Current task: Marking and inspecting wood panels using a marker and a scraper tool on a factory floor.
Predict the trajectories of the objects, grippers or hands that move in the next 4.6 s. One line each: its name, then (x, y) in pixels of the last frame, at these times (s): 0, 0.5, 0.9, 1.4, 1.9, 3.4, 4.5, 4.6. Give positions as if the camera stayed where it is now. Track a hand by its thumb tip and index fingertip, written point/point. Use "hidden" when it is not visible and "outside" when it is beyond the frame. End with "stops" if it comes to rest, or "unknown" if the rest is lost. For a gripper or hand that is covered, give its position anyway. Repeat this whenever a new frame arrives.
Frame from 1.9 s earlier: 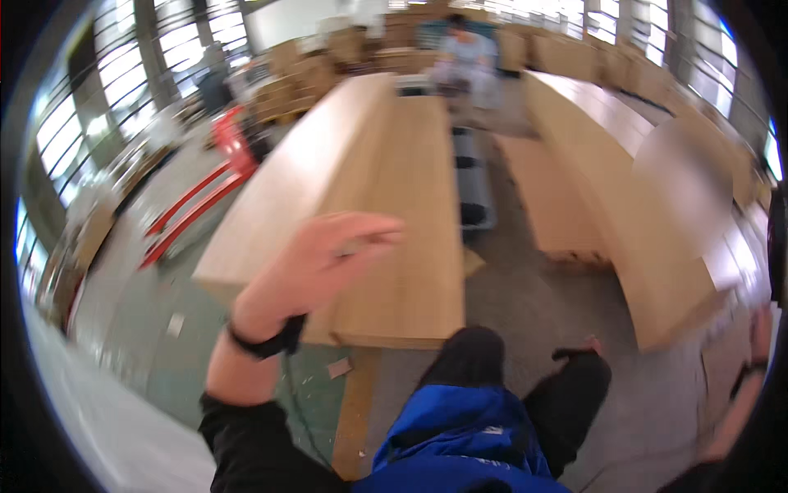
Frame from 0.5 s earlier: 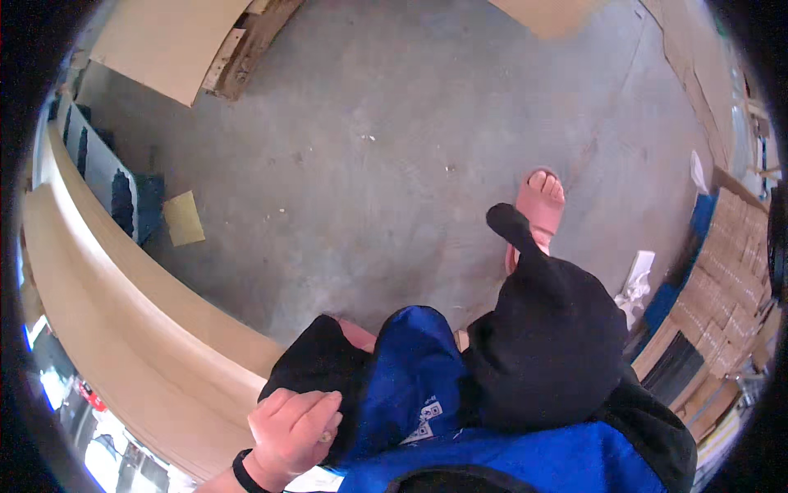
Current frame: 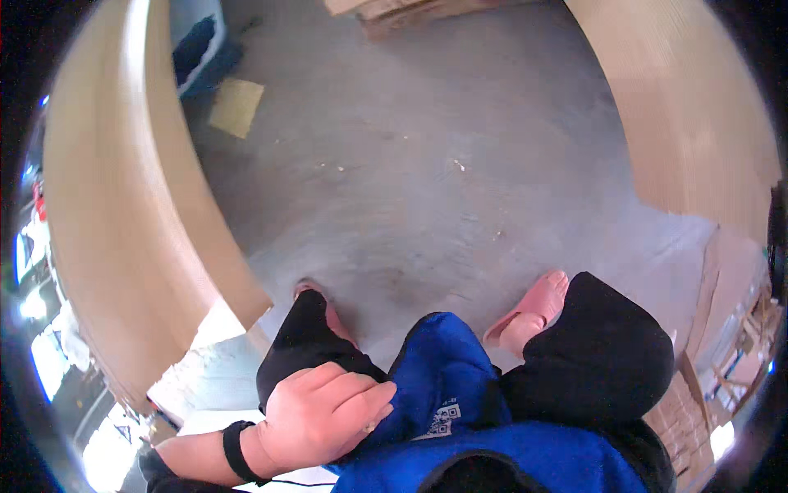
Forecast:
white marker stick: (371, 426) (386, 445) outside hidden hidden (767, 287) hidden hidden
left hand: (379, 410)/(390, 390) (394, 438)/(401, 431) outside unknown
right hand: (547, 270)/(550, 268) (553, 319)/(553, 311) (603, 325)/(603, 318) unknown

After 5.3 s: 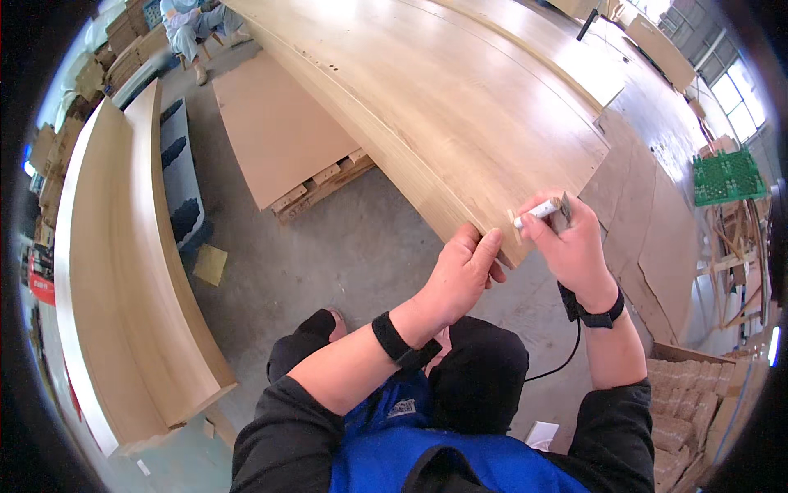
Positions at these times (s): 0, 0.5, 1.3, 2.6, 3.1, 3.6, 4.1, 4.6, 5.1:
white marker stick: (537, 213) (540, 217) (536, 204) (550, 217) (531, 200) (531, 194) (531, 192) (531, 189) (536, 219)
small metal scraper: (561, 216) (563, 218) (558, 206) (580, 225) (554, 204) (553, 195) (552, 191) (553, 184) (557, 213)
right hand: (526, 217)/(527, 219) (530, 216)/(530, 220) (523, 205)/(527, 209) (542, 230)/(537, 215) (527, 207)/(521, 201) (522, 199)/(520, 201) (526, 193)/(523, 200) (526, 188)/(526, 194) (528, 219)/(531, 229)

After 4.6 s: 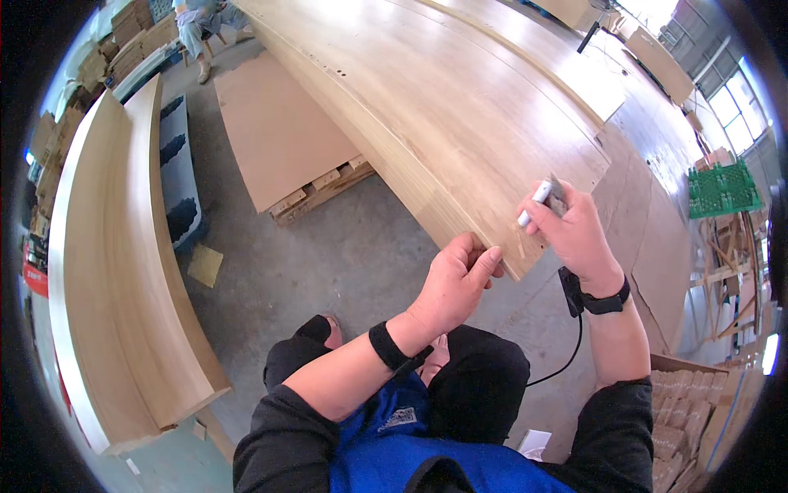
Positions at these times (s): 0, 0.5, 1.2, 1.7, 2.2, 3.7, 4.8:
white marker stick: (534, 203) (538, 232) (538, 226) (534, 230) (568, 169) (557, 164) hidden
small metal scraper: (557, 198) (559, 227) (558, 226) (554, 230) (589, 169) (573, 167) hidden
left hand: (499, 248)/(494, 256) (497, 249)/(494, 257) (495, 247)/(491, 254) (492, 249)/(488, 252) (474, 266)/(468, 268) (464, 250)/(498, 226) (469, 265)/(501, 251)
right hand: (530, 202)/(530, 208) (531, 233)/(533, 242) (531, 231)/(531, 237) (530, 232)/(534, 238) (564, 163)/(557, 174) (554, 161)/(547, 161) unknown

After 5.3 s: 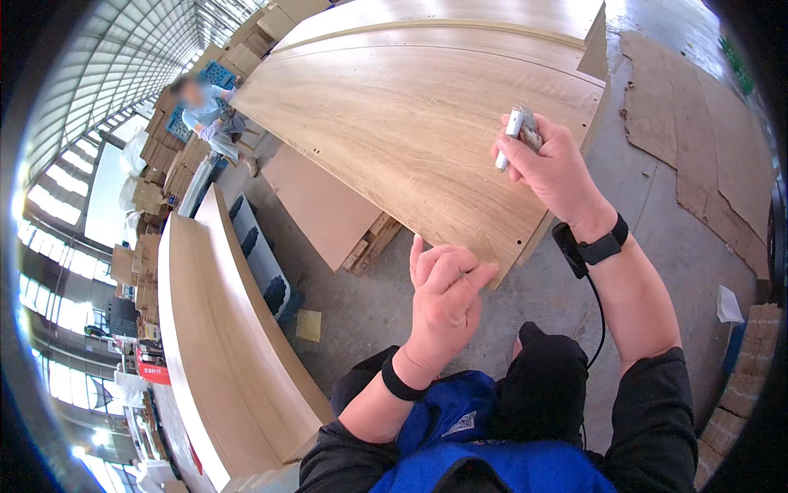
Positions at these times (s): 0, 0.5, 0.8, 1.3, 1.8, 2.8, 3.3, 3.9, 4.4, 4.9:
left hand: (469, 287)/(492, 271) (457, 269)/(479, 238) (460, 276)/(484, 248) (446, 268)/(472, 237) (460, 276)/(483, 258) (467, 279)/(489, 252) (447, 270)/(471, 234) (459, 284)/(485, 250) (464, 275)/(491, 244) (459, 264)/(484, 229)
right hand: (499, 140)/(495, 139) (501, 136)/(500, 141) (498, 139)/(494, 133) (499, 140)/(496, 135) (500, 137)/(507, 153) (500, 137)/(498, 138) (501, 134)/(505, 149) (499, 138)/(495, 134) (502, 136)/(502, 138) (504, 134)/(506, 143)

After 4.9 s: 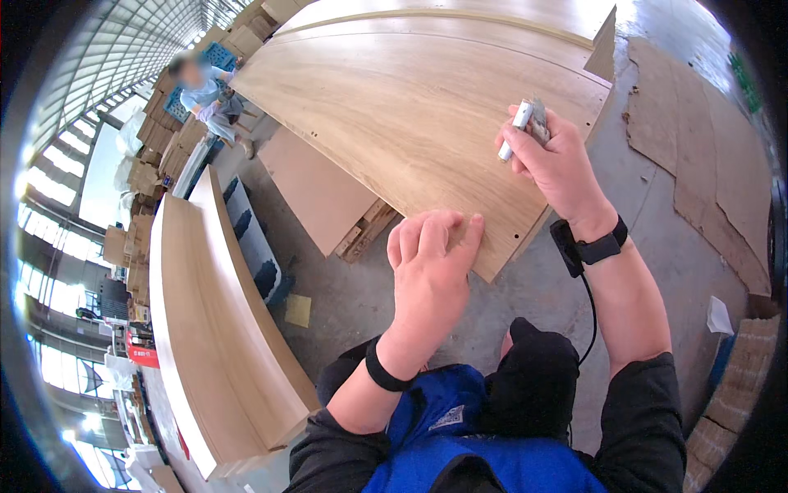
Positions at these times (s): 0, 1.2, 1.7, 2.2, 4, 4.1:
white marker stick: (515, 128) (515, 128) (516, 129) (526, 156) (506, 224) (506, 225)
small metal scraper: (538, 122) (538, 123) (539, 123) (552, 147) (524, 215) (525, 217)
left hand: (454, 256)/(482, 221) (450, 274)/(473, 230) (466, 291)/(492, 253) (451, 299)/(469, 258) (455, 286)/(471, 248) (455, 285)/(471, 248)
right hand: (507, 127)/(508, 136) (507, 128)/(507, 133) (506, 130)/(501, 117) (516, 152)/(514, 160) (500, 233)/(509, 227) (500, 233)/(508, 226)

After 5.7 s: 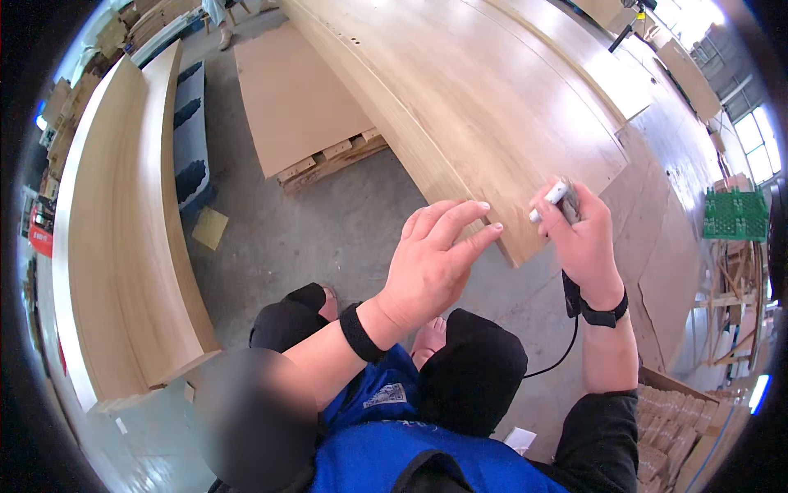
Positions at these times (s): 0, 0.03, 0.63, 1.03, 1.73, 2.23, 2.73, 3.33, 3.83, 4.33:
white marker stick: (549, 201) (545, 200) (539, 220) (546, 224) (523, 288) (469, 264) (476, 256) (478, 266) (475, 262) (472, 260)
small metal scraper: (570, 203) (568, 203) (561, 223) (567, 228) (541, 300) (565, 256) (535, 201) (529, 206) (529, 218) hidden
left hand: (454, 258)/(500, 228) (454, 258)/(501, 228) (455, 258)/(500, 228) (456, 258)/(501, 227) (501, 317)/(510, 279) (474, 267)/(476, 265) (478, 268)/(468, 268) (482, 278)/(470, 269) (478, 276)/(466, 267) (477, 274)/(464, 267)
right hand: (538, 208)/(541, 211) (539, 206)/(541, 208) (531, 225)/(535, 223) (536, 227)/(540, 226) (507, 303)/(511, 282) (553, 283)/(545, 254) (561, 216)/(556, 207) (555, 218)/(547, 213) (558, 231)/(551, 226) (567, 237)/(562, 235)

